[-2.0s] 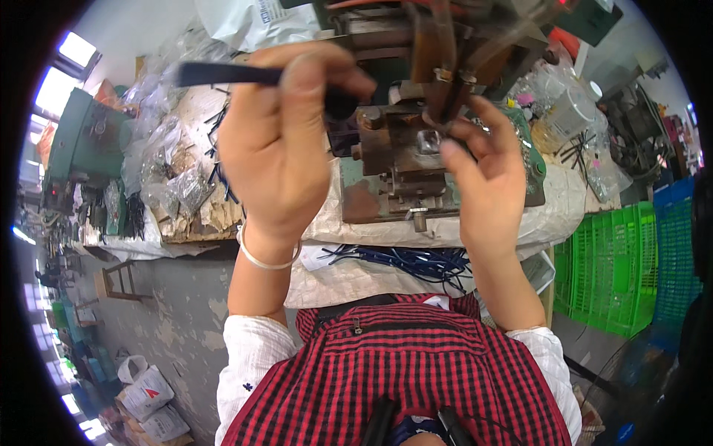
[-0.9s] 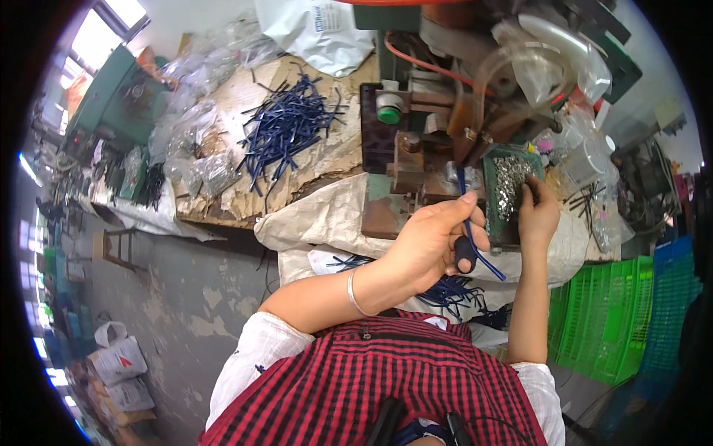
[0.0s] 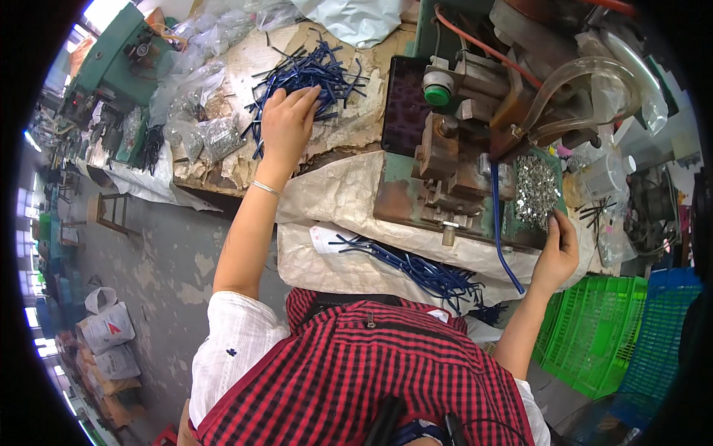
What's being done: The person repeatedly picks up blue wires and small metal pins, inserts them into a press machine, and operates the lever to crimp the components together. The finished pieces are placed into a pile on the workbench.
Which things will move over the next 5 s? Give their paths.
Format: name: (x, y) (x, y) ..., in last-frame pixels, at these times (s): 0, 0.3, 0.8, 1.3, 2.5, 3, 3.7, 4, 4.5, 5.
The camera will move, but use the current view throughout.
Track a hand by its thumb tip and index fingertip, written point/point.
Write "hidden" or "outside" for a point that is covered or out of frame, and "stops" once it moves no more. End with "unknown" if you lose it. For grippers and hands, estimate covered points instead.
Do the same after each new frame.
blue plastic strip with bent tip: hidden hidden (348, 108) (455, 246) (489, 227) (489, 227) hidden hidden hidden hidden
blue plastic strip with bent tip: hidden hidden hidden hidden hidden hidden (312, 146) (465, 215) (479, 219) (471, 221)
left hand: (316, 104)/(318, 91) (330, 98)/(331, 93) (354, 124)/(341, 120) (467, 203)/(473, 228) (407, 112)/(365, 73) (264, 159)/(275, 149) (368, 140)/(363, 139) (475, 238)/(490, 238) (465, 250)/(481, 242) (320, 113)/(319, 114)
right hand: (551, 218)/(554, 209) (504, 157)/(521, 140) (501, 166)/(523, 135) (531, 213)/(543, 208) (527, 170)/(527, 163) (550, 239)/(553, 228) (499, 159)/(519, 132) (522, 186)/(532, 169) (537, 187)/(539, 184) (540, 188)/(540, 180)

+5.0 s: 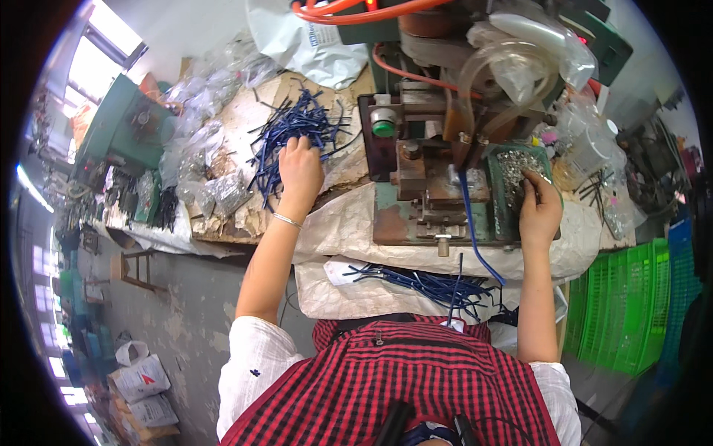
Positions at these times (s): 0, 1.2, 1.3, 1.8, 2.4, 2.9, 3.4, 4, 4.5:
blue plastic strip with bent tip: hidden (477, 250) (479, 250) (472, 235) (471, 233) (471, 233) (471, 233) hidden hidden
blue plastic strip with bent tip: hidden hidden hidden hidden hidden hidden (316, 145) (475, 233) (472, 232)
left hand: (316, 157)/(315, 158) (463, 235)/(462, 235) (471, 238)/(470, 237) (468, 222)/(473, 219) (320, 137)/(321, 130) (327, 152)/(323, 148) (316, 136)/(326, 137) (475, 230)/(474, 221) (415, 242)/(420, 231)
right hand: (530, 183)/(530, 175) (502, 187)/(510, 167) (511, 188)/(519, 174) (526, 181)/(531, 180) (527, 172)/(528, 169) (545, 214)/(547, 208) (472, 165)/(481, 136) (524, 194)/(532, 183) (531, 182)/(534, 174)

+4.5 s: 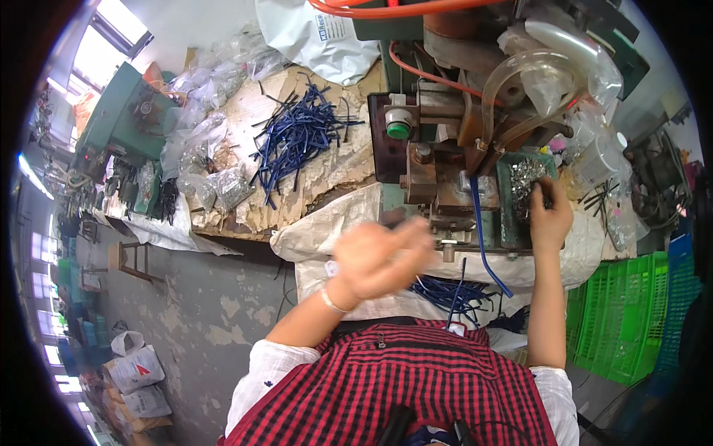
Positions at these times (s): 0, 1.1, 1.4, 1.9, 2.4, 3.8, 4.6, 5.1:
blue plastic strip with bent tip: hidden (316, 142) (327, 105) (463, 235) (486, 242) hidden hidden hidden
blue plastic strip with bent tip: hidden hidden hidden hidden hidden (368, 102) (469, 234) (466, 236)
left hand: (420, 246)/(425, 236) (326, 141)/(325, 139) (362, 104)/(354, 97) (469, 243)/(478, 244) (332, 247)/(339, 240) (381, 98)/(382, 95) (462, 246)/(482, 242) (383, 228)/(390, 226)
right hand: (535, 187)/(539, 179) (479, 172)/(479, 149) (475, 171)/(477, 128) (526, 200)/(533, 193) (540, 194)/(544, 193) (474, 170)/(490, 144) (540, 195)/(543, 194) (552, 199)/(553, 194)

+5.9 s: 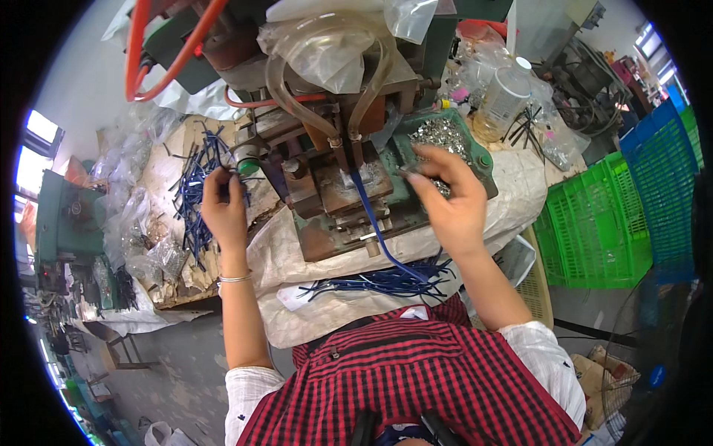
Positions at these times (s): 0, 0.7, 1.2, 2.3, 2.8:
blue plastic strip with bent tip: (228, 181) (369, 227) (385, 226) (385, 230) hidden
blue plastic strip with bent tip: hidden hidden hidden (222, 175) (292, 247)
left hand: (233, 177)/(228, 170) (375, 244)/(368, 242) (385, 234)/(383, 230) (235, 173)/(229, 174) (312, 235)/(291, 237)
right hand: (414, 178)/(418, 151) (381, 177)/(376, 138) (419, 165)/(417, 148) (403, 151)/(396, 140) (363, 164)/(368, 121)

